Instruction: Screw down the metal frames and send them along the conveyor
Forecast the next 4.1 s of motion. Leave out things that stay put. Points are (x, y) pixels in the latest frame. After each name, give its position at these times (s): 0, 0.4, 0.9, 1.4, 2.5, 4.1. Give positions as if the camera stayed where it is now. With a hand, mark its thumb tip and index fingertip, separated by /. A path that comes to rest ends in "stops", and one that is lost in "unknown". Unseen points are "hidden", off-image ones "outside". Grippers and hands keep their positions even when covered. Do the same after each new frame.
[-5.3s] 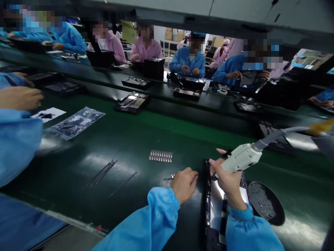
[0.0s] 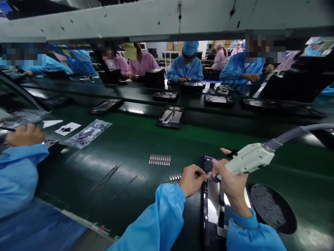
white electric screwdriver: (246, 160) (232, 158) (227, 162) (279, 170) (300, 191) (229, 152)
short strip of small metal clips: (174, 178) (174, 178) (174, 178) (177, 176) (185, 179) hidden
left hand: (207, 176)/(206, 178) (206, 178)/(204, 173) (187, 164)/(187, 165) (174, 178)/(172, 175) (192, 180)/(191, 180) (183, 173)/(191, 173)
right hand: (214, 159)/(222, 149) (204, 160)/(211, 150) (201, 162)/(207, 162) (233, 168)/(243, 159) (263, 181)/(273, 177) (203, 155)/(210, 147)

